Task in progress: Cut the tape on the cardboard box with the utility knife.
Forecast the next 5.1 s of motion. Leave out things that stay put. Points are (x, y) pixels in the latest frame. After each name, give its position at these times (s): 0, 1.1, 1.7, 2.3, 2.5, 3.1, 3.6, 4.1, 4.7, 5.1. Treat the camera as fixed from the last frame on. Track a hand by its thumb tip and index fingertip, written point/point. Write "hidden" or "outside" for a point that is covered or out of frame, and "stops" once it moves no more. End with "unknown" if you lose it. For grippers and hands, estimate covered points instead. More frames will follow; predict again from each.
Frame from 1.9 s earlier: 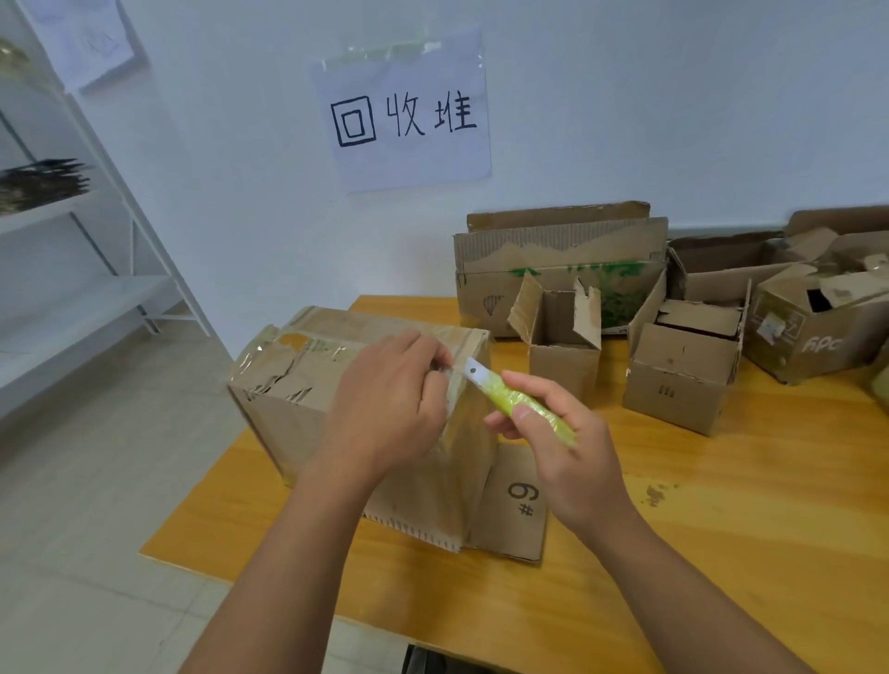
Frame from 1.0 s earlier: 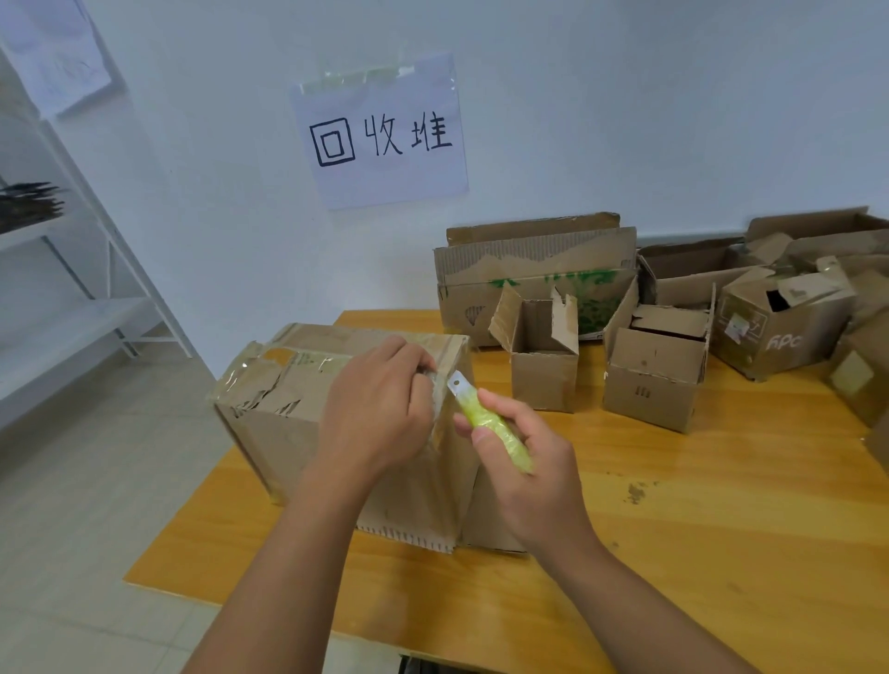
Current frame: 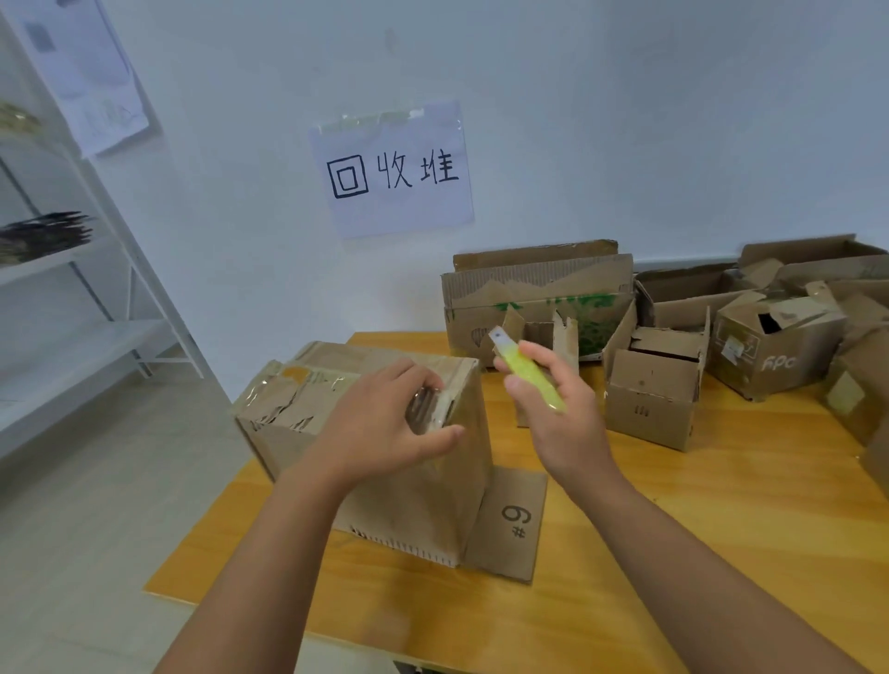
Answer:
brown cardboard box marked #9: (375, 452) (385, 478) (382, 468) (375, 457) (374, 457) (376, 454) (368, 454) (367, 450) (336, 465) (334, 457)
yellow-green utility knife: (526, 368) (476, 383) (475, 383) (528, 420) (499, 429) (534, 395) (464, 396) (474, 385) (478, 377) (474, 373)
left hand: (465, 429)/(445, 391) (409, 420)/(402, 374) (416, 410)/(421, 366) (436, 442)/(429, 390) (434, 442)/(426, 373) (441, 448)/(428, 354) (439, 442)/(427, 343) (436, 430)/(396, 363) (376, 448)/(387, 351) (412, 489)/(402, 394)
right hand: (511, 378)/(512, 343) (459, 395)/(467, 355) (457, 397)/(464, 354) (515, 420)/(509, 415) (484, 429)/(476, 413) (525, 390)/(516, 381) (431, 418)/(437, 379) (436, 395)/(467, 364) (448, 363)/(463, 356) (441, 370)/(444, 369)

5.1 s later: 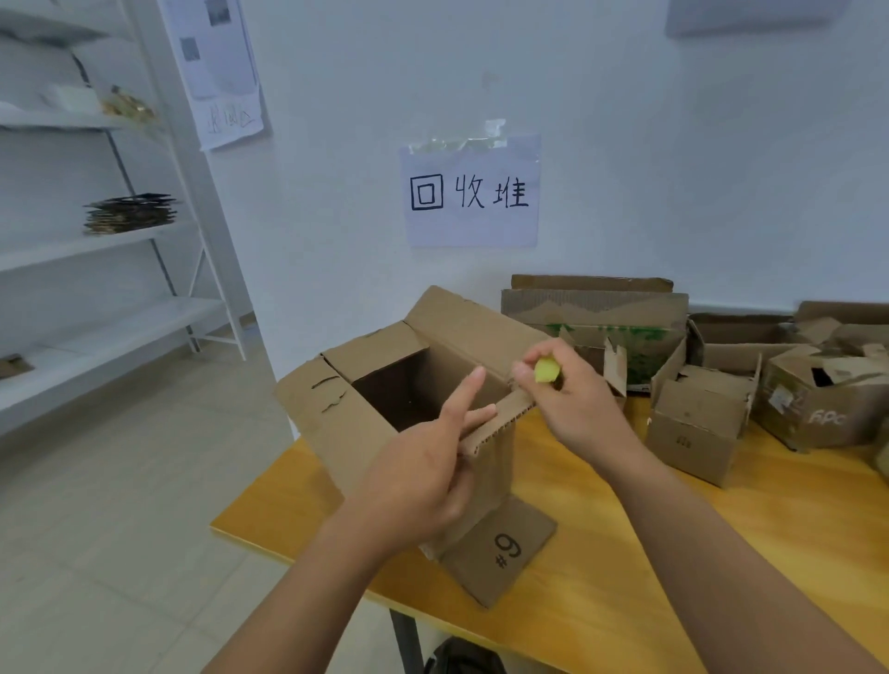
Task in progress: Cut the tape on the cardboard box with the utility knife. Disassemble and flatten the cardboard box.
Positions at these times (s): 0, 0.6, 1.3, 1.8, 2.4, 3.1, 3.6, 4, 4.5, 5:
brown cardboard box marked #9: (417, 424) (409, 410) (405, 439) (431, 439) (435, 438) (388, 391) (398, 323) (391, 381) (383, 406) (375, 405)
yellow-green utility knife: (547, 370) (539, 381) (532, 377) (587, 531) stops
left hand: (480, 463)/(491, 375) (373, 388)/(338, 323) (342, 465)/(312, 433) (378, 506)/(339, 451) (319, 390)/(308, 398) (289, 361)/(280, 383) (270, 355)/(265, 348) (287, 427)/(268, 431) (274, 436)/(259, 462) (304, 464)/(293, 447)
right hand: (514, 366)/(515, 365) (499, 416)/(499, 383) (484, 408)/(506, 364) (589, 547)/(597, 523) (472, 361)/(489, 360) (496, 317)/(492, 326) (508, 345)/(502, 335) (514, 368)/(515, 372) (508, 397)/(517, 399) (503, 445)/(502, 402)

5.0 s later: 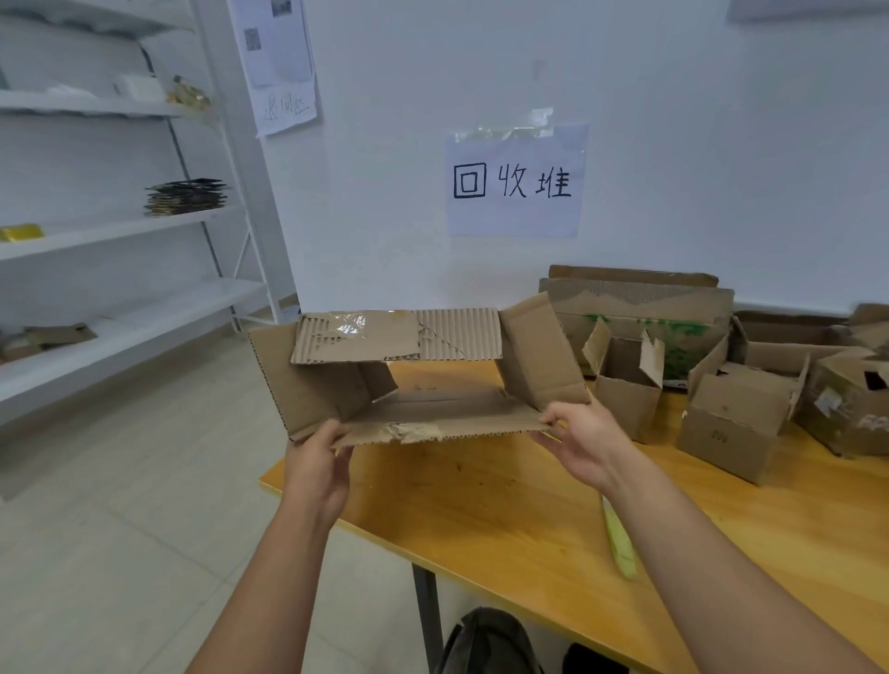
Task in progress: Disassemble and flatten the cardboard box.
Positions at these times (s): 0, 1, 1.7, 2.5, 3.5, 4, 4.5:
brown cardboard box marked #9: (417, 378) (421, 434) (415, 445) (426, 472) (423, 471) (442, 485) (442, 493)
left hand: (349, 428)/(340, 412) (317, 454)/(267, 424) (429, 458)/(418, 429) (434, 452)/(414, 422) (416, 505)/(399, 460) (432, 402)/(416, 383) (434, 407)/(419, 388)
right hand: (537, 424)/(538, 384) (455, 506)/(474, 446) (456, 442)/(466, 416) (450, 450)/(463, 419) (453, 479)/(464, 454) (451, 445)/(467, 416) (457, 401)/(474, 381)

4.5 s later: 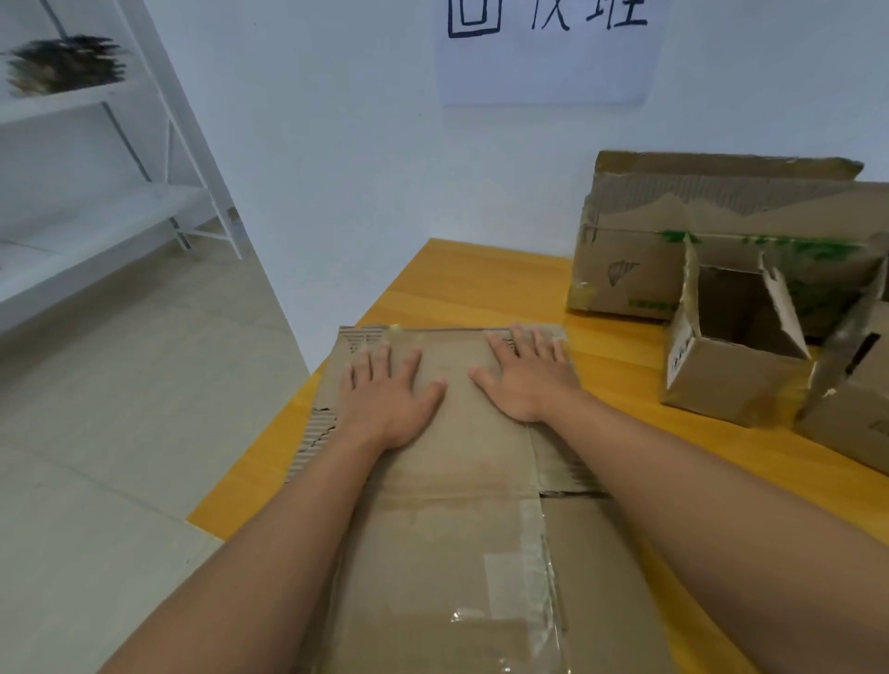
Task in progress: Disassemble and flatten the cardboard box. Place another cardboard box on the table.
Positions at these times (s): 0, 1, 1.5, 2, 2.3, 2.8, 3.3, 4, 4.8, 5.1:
brown cardboard box marked #9: (458, 493) (409, 437) (442, 330) (457, 315) stops
small narrow open box with white label: (732, 345) (732, 345) (732, 345) (732, 345) (732, 345) (732, 345) (774, 351) (812, 381) (872, 374) (812, 371)
small open box with folded inner flaps: (851, 396) (851, 396) (851, 396) (851, 396) (851, 396) (851, 396) outside outside outside outside
left hand: (440, 378)/(414, 345) (431, 458)/(404, 408) (437, 386)/(421, 354) (453, 368)/(440, 338) (458, 362)/(443, 335) (753, 398)/(689, 316) (776, 375)/(740, 346) (775, 385)/(751, 339) (811, 355)/(771, 293) (705, 258)/(698, 183)
right hand: (471, 367)/(491, 331) (448, 535)/(459, 452) (451, 388)/(471, 345) (474, 369)/(488, 331) (516, 372)/(520, 338) (782, 378)/(785, 300) outside outside outside (845, 257)/(866, 190)

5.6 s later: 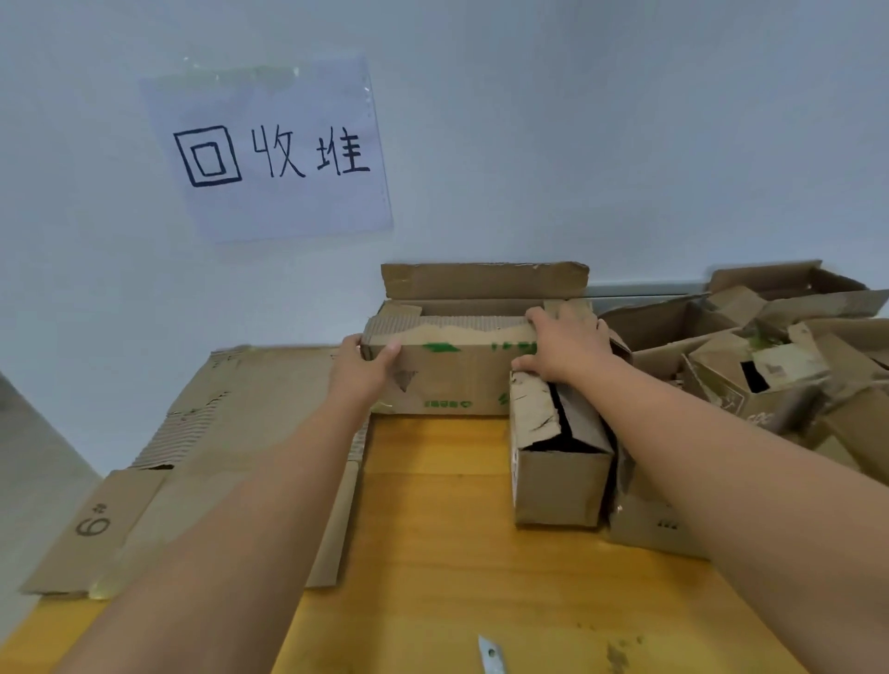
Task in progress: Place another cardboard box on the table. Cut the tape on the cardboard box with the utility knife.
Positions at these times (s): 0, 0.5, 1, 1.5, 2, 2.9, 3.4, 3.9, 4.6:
yellow-green utility knife: (492, 657) (492, 657) (492, 657) (492, 657) (492, 657) (492, 657) (506, 658) (513, 648) (618, 342)
long cardboard box with green print: (479, 354) (487, 332) (352, 315) (80, 424) outside (287, 634) (282, 629) (285, 647) (505, 643)
left hand: (394, 338)/(372, 335) (381, 332)/(378, 312) (181, 344)/(167, 294) outside outside (263, 588)/(138, 468) (257, 599)/(139, 480) (287, 662)/(141, 495) (538, 621)/(340, 474)
right hand: (509, 361)/(527, 320) (451, 380)/(442, 290) (375, 381)/(354, 262) (265, 486)/(266, 297) (336, 440)/(315, 359) (450, 565)/(462, 511) outside outside (675, 388)/(656, 377)

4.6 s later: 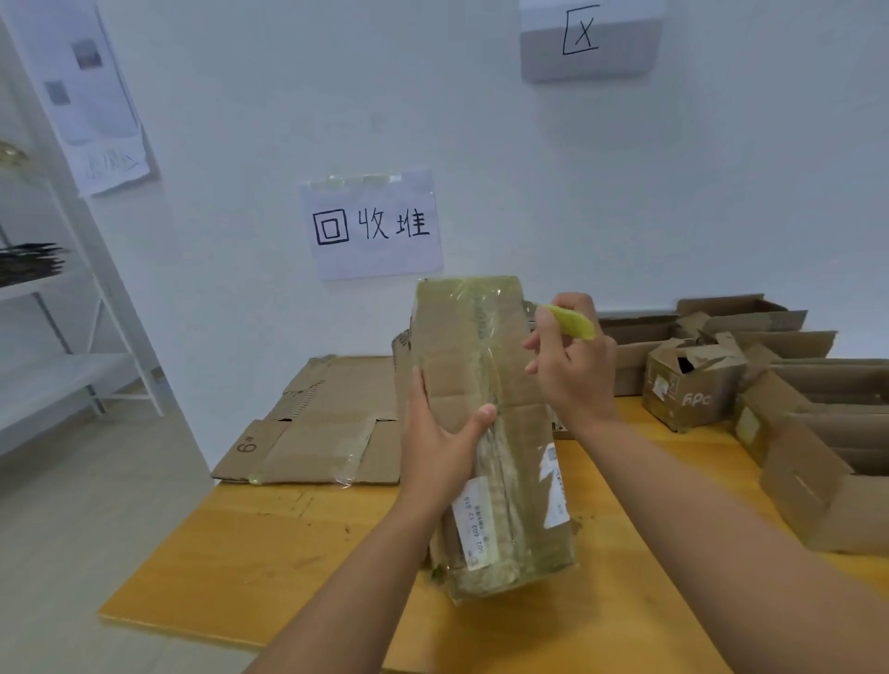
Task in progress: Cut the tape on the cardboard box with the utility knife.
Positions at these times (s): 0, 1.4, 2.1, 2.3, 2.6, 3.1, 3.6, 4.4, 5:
yellow-green utility knife: (563, 320) (490, 319) (474, 327) (476, 330) (476, 346) (475, 371) (480, 397) (483, 402) (483, 445)
long cardboard box with green print: (489, 434) (485, 439) (482, 444) (482, 445) (481, 447) (477, 450) (471, 440) (472, 433) (454, 454)
left hand: (499, 404)/(419, 358) (450, 315)/(424, 282) (443, 317)/(423, 288) (441, 320)/(421, 288) (437, 321)/(419, 288) (432, 321)/(413, 290) (444, 351)/(407, 302) (450, 403)/(430, 361) (436, 407)/(428, 387)
right hand: (549, 307)/(544, 305) (471, 309)/(471, 289) (457, 312)/(456, 291) (459, 316)/(457, 296) (461, 330)/(458, 312) (461, 359)/(459, 340) (467, 383)/(463, 363) (469, 393)/(467, 381) (464, 435)/(460, 424)

